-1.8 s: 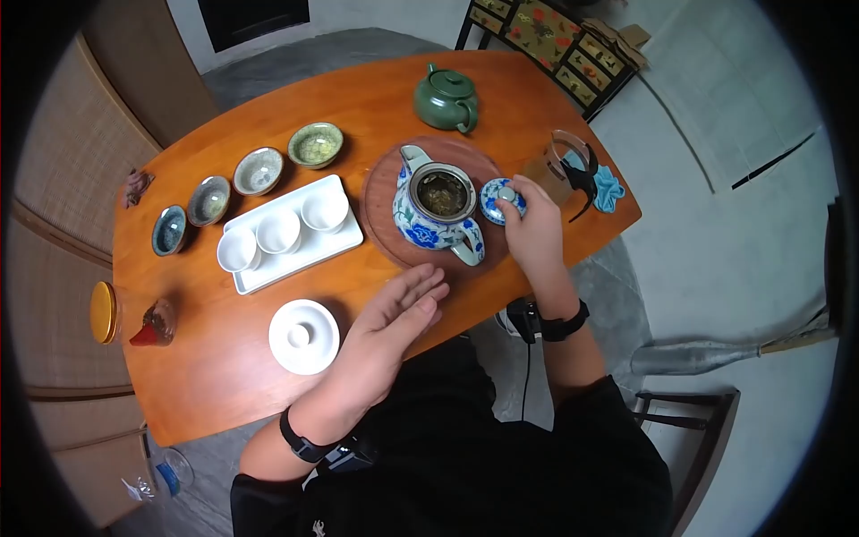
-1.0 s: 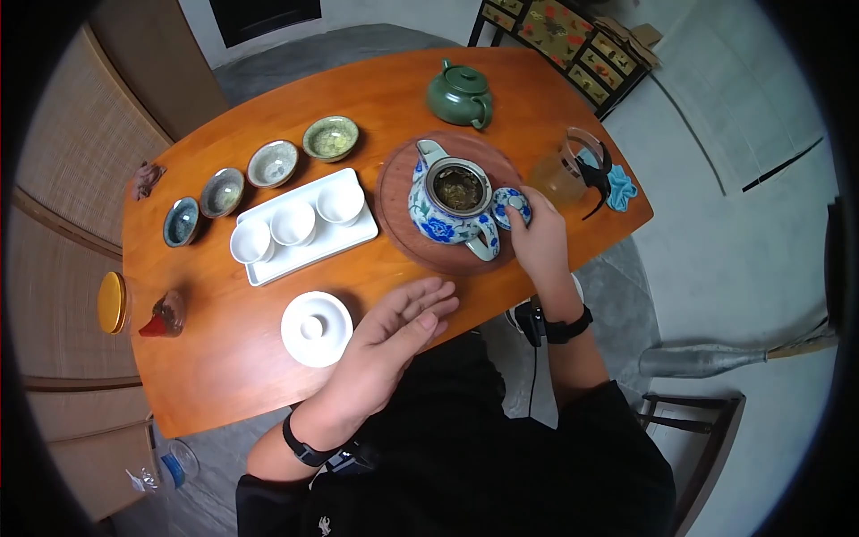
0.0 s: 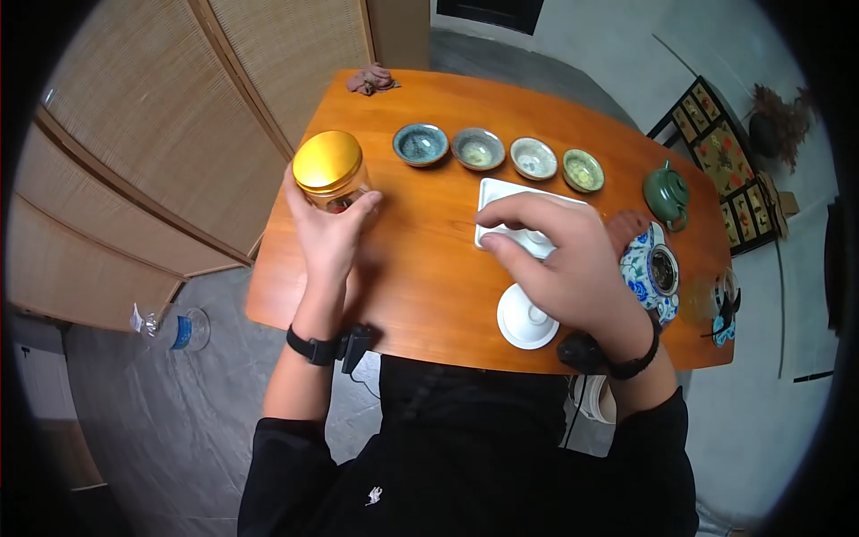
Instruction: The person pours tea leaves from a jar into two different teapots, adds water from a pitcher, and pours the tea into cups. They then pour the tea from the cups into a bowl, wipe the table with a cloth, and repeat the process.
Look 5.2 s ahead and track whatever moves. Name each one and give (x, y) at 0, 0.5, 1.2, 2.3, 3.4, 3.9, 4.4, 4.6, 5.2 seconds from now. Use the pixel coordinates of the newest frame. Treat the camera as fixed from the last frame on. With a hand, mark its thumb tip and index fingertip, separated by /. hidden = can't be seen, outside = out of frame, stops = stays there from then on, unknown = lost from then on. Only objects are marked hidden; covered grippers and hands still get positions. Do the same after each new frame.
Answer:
clear tea leaf jar: (341, 196) (383, 251) (521, 298) (662, 248) (691, 254) (618, 337) (461, 376) (429, 363) (357, 287)
gold jar lid: (327, 161) (421, 219) (633, 307) (704, 326) (704, 322) (648, 340) (515, 365) (484, 347) (395, 252)
left hand: (376, 190)/(317, 159) (449, 274)/(380, 190) (530, 347)/(538, 244) (655, 270)/(690, 226) (671, 279)/(709, 224) (601, 369)/(661, 297) (488, 402)/(482, 327) (456, 388)/(442, 306) (406, 293)/(347, 226)
right hand: (492, 244)/(488, 223) (428, 285)/(450, 167) (612, 356)/(653, 248) (693, 348)/(724, 302) (700, 348)/(731, 300) (646, 402)/(701, 303) (525, 419)/(494, 356) (494, 406)/(441, 331) (398, 309)/(415, 200)

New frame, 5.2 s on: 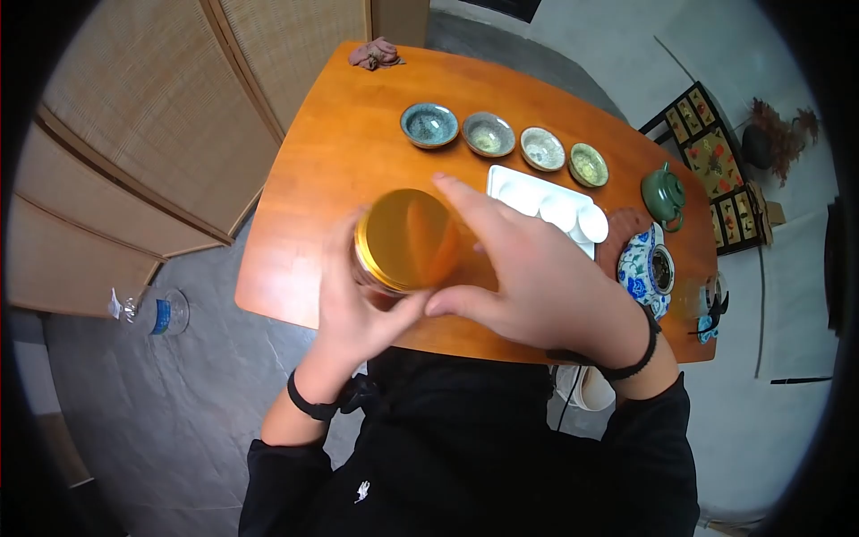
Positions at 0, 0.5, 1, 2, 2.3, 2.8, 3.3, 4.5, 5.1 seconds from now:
clear tea leaf jar: (377, 279) (364, 222) (381, 221) stops
gold jar lid: (408, 239) (337, 189) (382, 189) stops
glass pitcher with black handle: (699, 299) (699, 299) (699, 299) (731, 303) (706, 312) (698, 310) stops
left hand: (425, 286)/(365, 211) (356, 232)/(309, 187) (642, 410)/(630, 234) (739, 198)/(714, 216) (705, 193)/(678, 216) (684, 203)/(664, 227) (677, 209)/(664, 234) (669, 205)/(665, 229) (678, 210)/(676, 237)
right hand: (431, 307)/(450, 188) (597, 334)/(622, 255) (729, 356)/(738, 343) (738, 320)/(736, 319) (712, 326)/(717, 329) (702, 316)/(705, 321) (697, 310)/(705, 315) (699, 303)/(712, 313) (703, 309)/(708, 318)

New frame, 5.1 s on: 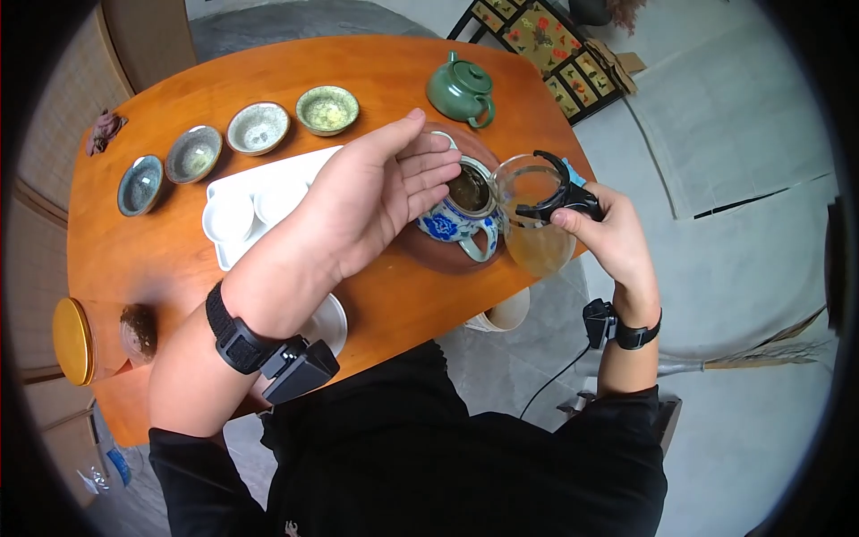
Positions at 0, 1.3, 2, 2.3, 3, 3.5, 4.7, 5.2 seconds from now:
blue and white teapot lid: (498, 211) (498, 211) (498, 211) (494, 210) (477, 178) (460, 182) (483, 198) (450, 241)
blue and white teapot: (456, 204) (456, 204) (456, 204) (456, 204) (456, 204) (456, 204) (458, 215) (431, 257)
glass pitcher with black handle: (536, 215) (559, 188) stops
left hand: (415, 107)/(449, 142) (517, 175)/(505, 175) (447, 171)/(450, 176) (425, 159)/(430, 172) (392, 157)/(409, 172) (368, 165)/(384, 179) (321, 349)/(302, 297) (318, 333)/(314, 296)
right hand: (549, 216)/(566, 221) (578, 195)/(573, 197) (575, 228)/(584, 224) (504, 217)/(509, 199) (489, 183)/(494, 167) (472, 184)/(476, 169) (468, 252)/(514, 204) (439, 305)/(497, 242)

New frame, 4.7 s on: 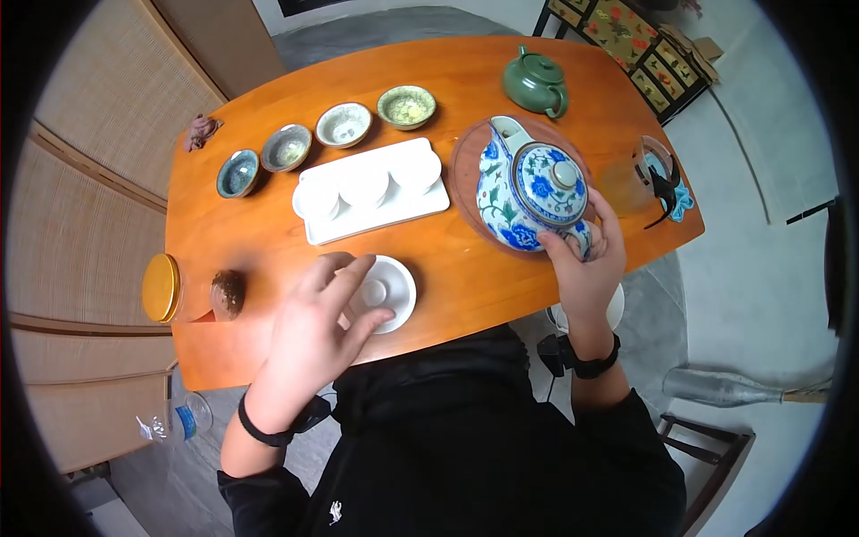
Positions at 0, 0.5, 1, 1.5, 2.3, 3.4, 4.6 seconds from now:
blue and white teapot lid: (553, 183) (515, 226) (504, 263) (472, 311) (438, 310) (414, 317) (372, 326)
blue and white teapot: (526, 197) (500, 233) (493, 267) (490, 306) (476, 308) (463, 310) (427, 307)
white gaiwan lid: (380, 291) (389, 291) (438, 419) (447, 437) (436, 432) (422, 441) (402, 450)
left hand: (383, 312)/(370, 263) (387, 301)/(384, 266) (416, 403)/(408, 270) (430, 424)/(442, 308) (422, 415)/(417, 305) (408, 423)/(411, 314) (388, 431)/(392, 320)
right hand: (535, 233)/(581, 187) (503, 284)/(559, 221) (504, 326)/(555, 242) (504, 357)/(532, 263) (493, 348)/(477, 261) (469, 364)/(451, 274) (431, 374)/(385, 280)

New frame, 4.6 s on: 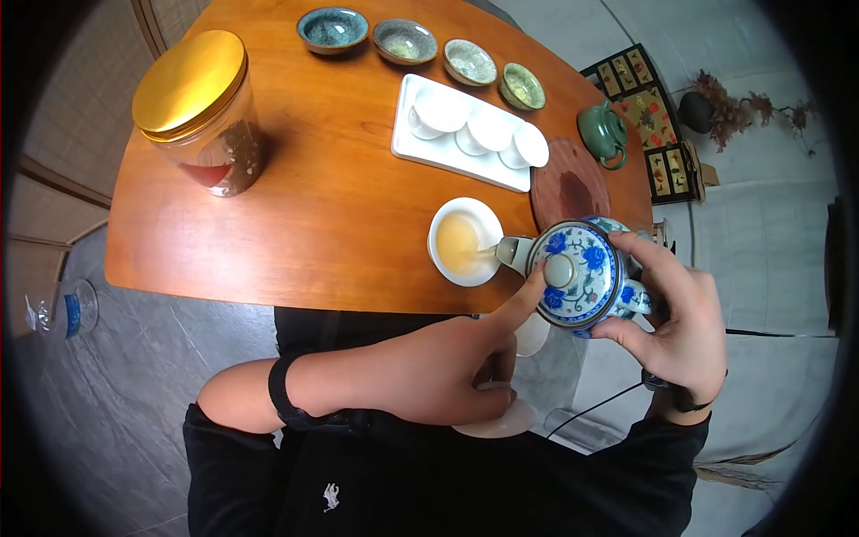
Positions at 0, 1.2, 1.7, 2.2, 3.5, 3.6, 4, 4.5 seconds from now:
blue and white teapot lid: (572, 274) (551, 268) (540, 269) (539, 274) (660, 222) (644, 214) (623, 207) (621, 207)
blue and white teapot: (580, 274) (551, 262) (531, 263) (524, 273) (647, 233) (632, 224) (612, 214) (609, 214)
white gaiwan lid: (497, 420) (474, 426) (460, 428) (455, 434) (621, 262) (607, 247) (593, 238) (592, 239)
left hand: (504, 397)/(527, 274) (486, 401)/(510, 271) (471, 402)/(499, 279) (466, 410)/(497, 285) (642, 242)/(658, 211) (630, 230)/(641, 201) (612, 223)/(621, 196) (609, 226)/(618, 194)
right hand: (595, 333)/(617, 238) (576, 342)/(587, 224) (582, 333)/(563, 223) (577, 357)/(562, 227) (634, 253)/(667, 229) (624, 240)/(650, 221) (604, 230)/(628, 216) (600, 232)/(623, 216)

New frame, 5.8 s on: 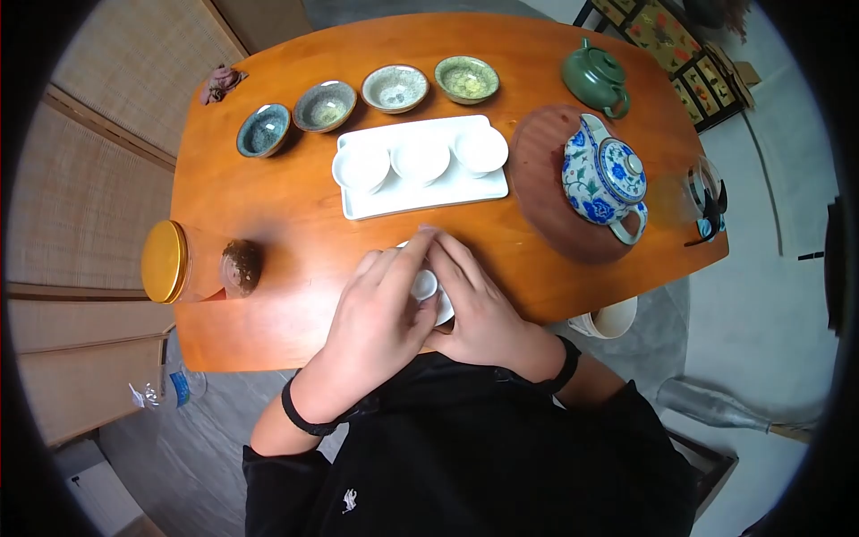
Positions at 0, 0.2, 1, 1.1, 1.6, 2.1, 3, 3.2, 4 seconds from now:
white gaiwan lid: (424, 286) (420, 287) (417, 280) (418, 280) (430, 231) (384, 146) stops
white gaiwan bowl: (436, 303) (435, 305) (416, 284) (417, 284) (426, 239) (388, 156) stops
left hand: (421, 299)/(430, 229) (420, 302)/(417, 228) (400, 331)/(369, 241) (401, 331)/(368, 240) (346, 310)/(340, 196) (290, 268)/(289, 181) (291, 278)/(298, 204) (292, 280)/(299, 207) (300, 280)/(305, 218)
right hand: (407, 338)/(425, 239) (410, 338)/(411, 256) (410, 324)/(388, 293) (411, 318)/(389, 291) (420, 281)/(385, 246) (396, 195)/(347, 162) (401, 185)/(357, 159) (405, 182)/(361, 158) (411, 182)/(361, 162)

